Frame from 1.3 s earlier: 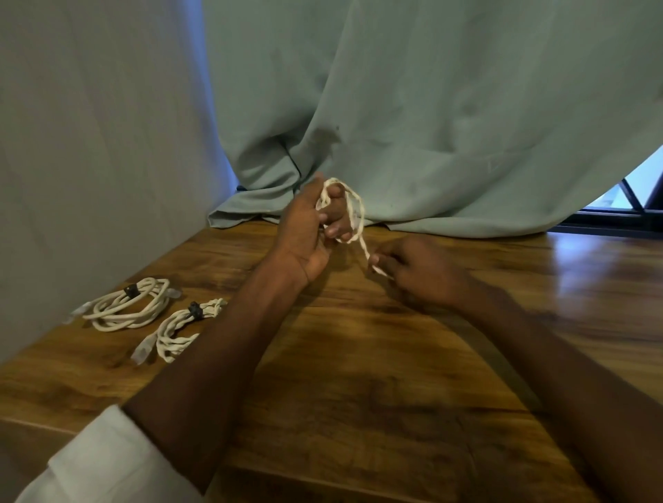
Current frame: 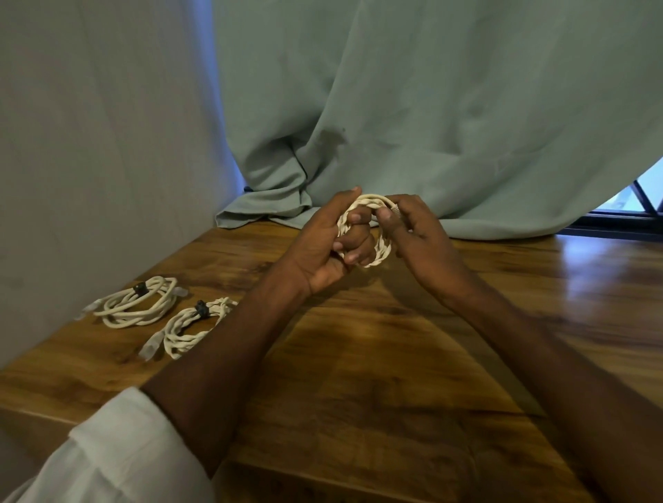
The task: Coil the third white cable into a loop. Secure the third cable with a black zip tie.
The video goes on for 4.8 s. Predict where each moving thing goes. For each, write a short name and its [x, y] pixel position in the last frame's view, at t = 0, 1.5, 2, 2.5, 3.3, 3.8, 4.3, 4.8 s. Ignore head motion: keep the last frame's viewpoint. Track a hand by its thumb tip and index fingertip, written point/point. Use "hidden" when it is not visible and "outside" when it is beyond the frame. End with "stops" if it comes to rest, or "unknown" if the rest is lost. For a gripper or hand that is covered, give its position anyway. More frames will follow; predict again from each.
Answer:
white twisted cable: [366, 229] [388, 242] [378, 246] [389, 256] [599, 313] [490, 286] [353, 239] [355, 239]
black zip tie: hidden hidden hidden outside outside [502, 296] [374, 247] [364, 242]
left hand: [358, 193]/[355, 225] [378, 220]/[389, 241] [380, 207]/[387, 238] [383, 223]/[403, 244] [613, 285]/[606, 306] [477, 246]/[514, 283] [337, 211]/[354, 233] [341, 209]/[353, 232]
right hand: [382, 207]/[371, 210] [397, 228]/[392, 216] [384, 236]/[381, 219] [449, 218]/[428, 232] outside [589, 319]/[602, 331] [372, 252]/[369, 252] [373, 257]/[367, 253]

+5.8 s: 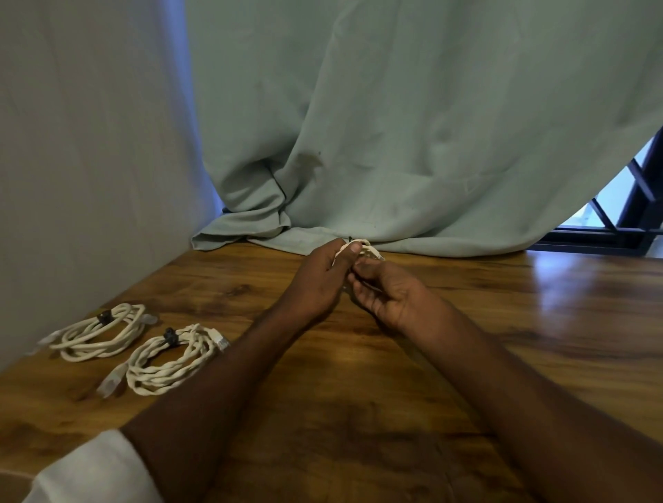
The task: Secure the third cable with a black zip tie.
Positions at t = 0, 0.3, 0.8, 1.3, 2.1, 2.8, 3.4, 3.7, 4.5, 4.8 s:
white twisted cable: [357, 254] [355, 257] [352, 257] [336, 255] [324, 261] [334, 269] [347, 276] [342, 279] [331, 268] [335, 271]
black zip tie: [350, 247] [346, 253] [341, 260] [326, 249] [313, 229] [337, 245] [360, 249] [352, 243] [334, 250] [337, 248]
left hand: [356, 241]/[365, 260] [339, 226]/[353, 267] [340, 236]/[349, 253] [325, 235]/[328, 238] [316, 231]/[320, 232] [328, 236]/[333, 237] [353, 241]/[360, 247] [345, 240]/[351, 246] [313, 239]/[318, 241] [325, 237]/[330, 238]
right hand: [351, 269]/[348, 263] [341, 268]/[340, 261] [339, 269]/[338, 262] [335, 263]/[336, 257] [339, 253]/[327, 244] [345, 243]/[346, 237] [365, 244]/[369, 235] [361, 252]/[360, 236] [352, 245]/[352, 238] [351, 240]/[349, 230]

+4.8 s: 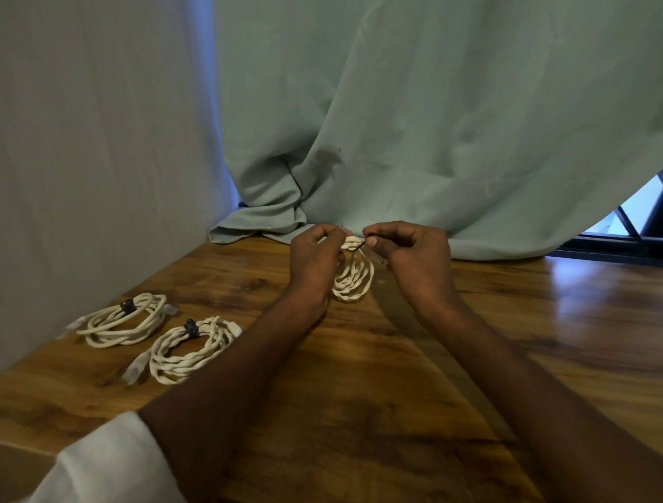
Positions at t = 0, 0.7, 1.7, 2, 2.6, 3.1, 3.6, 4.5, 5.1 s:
white twisted cable: [352, 270] [364, 271] [361, 273] [359, 277] [358, 281] [353, 289] [355, 294] stops
black zip tie: [356, 247] [372, 237] [377, 248] [377, 254] [376, 256] [375, 263] [373, 270] [372, 260] [373, 260]
left hand: [344, 236]/[349, 237] [367, 230]/[370, 238] [369, 234]/[374, 242] [371, 241]/[377, 248] [370, 247]/[375, 253] [373, 248]/[373, 264] [370, 241]/[370, 268] [368, 245]/[374, 258] [368, 244]/[372, 255]
right hand: [371, 239]/[369, 229] [377, 234]/[385, 226] [380, 239]/[384, 234] [384, 244]/[382, 236] [387, 248]/[379, 242] [379, 255]/[374, 252] [372, 247]/[377, 260] [379, 247]/[369, 240] [381, 255]/[377, 250]

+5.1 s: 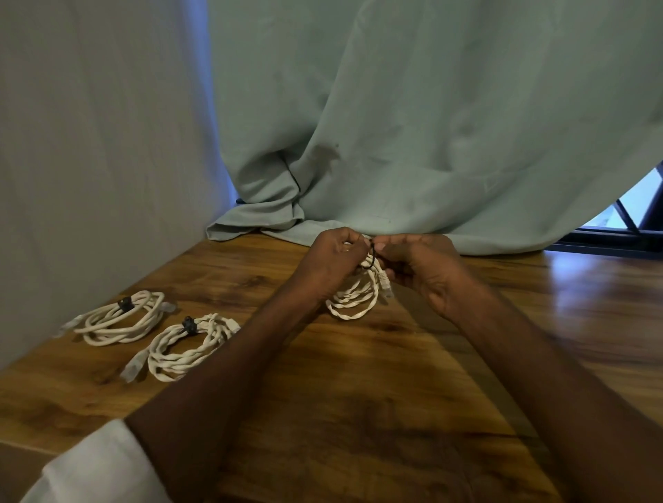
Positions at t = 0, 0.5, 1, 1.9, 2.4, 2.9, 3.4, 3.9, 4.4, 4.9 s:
white twisted cable: [356, 287] [363, 287] [365, 282] [352, 257] [352, 257] [353, 263] [359, 267] [363, 263] [362, 263] [381, 271]
black zip tie: [372, 255] [379, 255] [381, 243] [352, 235] [355, 233] [353, 238] [366, 238] [366, 235] [360, 238] [388, 237]
left hand: [366, 240]/[370, 251] [374, 239]/[382, 249] [375, 236]/[380, 245] [344, 214]/[355, 219] [347, 213]/[359, 219] [349, 216]/[360, 226] [360, 222]/[363, 233] [359, 218]/[364, 227] [354, 217]/[359, 230] [378, 236]/[383, 240]
right hand: [380, 250]/[375, 246] [389, 244]/[380, 247] [407, 247]/[395, 238] [362, 243]/[363, 233] [361, 247]/[365, 234] [359, 241]/[358, 224] [381, 232]/[372, 233] [372, 232]/[366, 230] [373, 230]/[365, 233] [394, 237]/[382, 236]

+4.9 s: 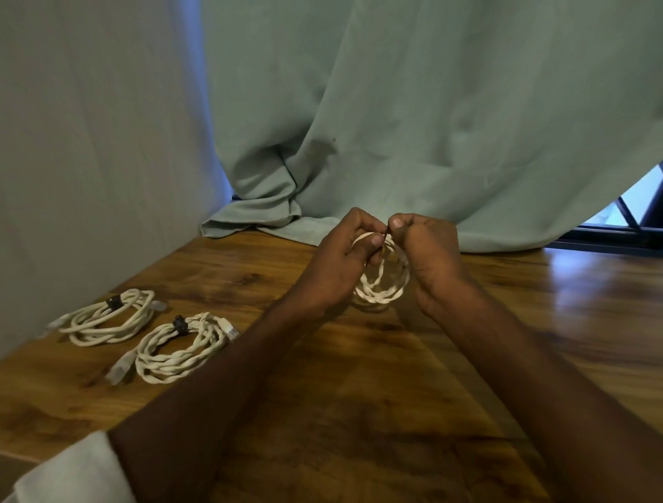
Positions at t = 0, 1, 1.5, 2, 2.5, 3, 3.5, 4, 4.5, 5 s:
white twisted cable: [379, 269] [364, 261] [357, 267] [362, 268] [360, 262] [370, 264] [367, 263] [361, 254] [366, 257] [372, 265]
black zip tie: [386, 233] [365, 227] [361, 229] [369, 230] [362, 232] [380, 221] [372, 225] [363, 226] [371, 223] [377, 232]
left hand: [376, 233]/[381, 237] [356, 238]/[359, 234] [355, 242]/[360, 239] [356, 245]/[363, 239] [354, 236]/[358, 232] [357, 246]/[365, 229] [360, 233]/[358, 227] [351, 225]/[358, 224] [353, 220]/[365, 216] [360, 231]/[372, 223]
right hand: [392, 234]/[380, 233] [384, 221]/[381, 216] [369, 232]/[362, 234] [376, 234]/[365, 238] [366, 239]/[363, 231] [379, 227]/[364, 226] [379, 229]/[369, 234] [370, 228]/[365, 218] [375, 220]/[371, 214] [385, 216]/[375, 218]

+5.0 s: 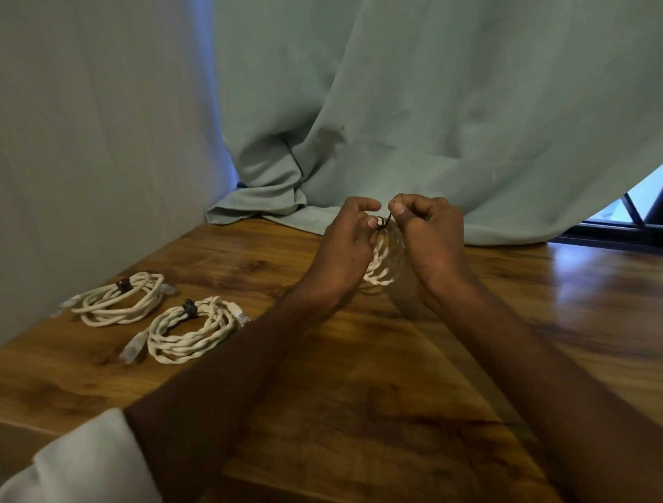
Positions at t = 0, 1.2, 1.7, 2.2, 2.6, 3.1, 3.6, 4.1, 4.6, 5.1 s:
black zip tie: [385, 222] [364, 225] [381, 219] [378, 227] [373, 226] [375, 225] [373, 222] [367, 220] [377, 221] [380, 217]
left hand: [369, 220]/[380, 213] [351, 218]/[363, 218] [369, 219]/[378, 224] [368, 225]/[375, 228] [363, 221]/[370, 221] [365, 222]/[371, 219] [364, 218]/[369, 220] [358, 216]/[364, 217] [365, 217]/[372, 219] [365, 216]/[376, 215]
right hand: [394, 206]/[384, 208] [375, 224]/[367, 218] [391, 218]/[383, 221] [383, 215]/[382, 203] [384, 224]/[378, 222] [386, 224]/[382, 224] [384, 217]/[378, 216] [378, 224]/[367, 213] [388, 223]/[383, 211] [390, 217]/[386, 209]

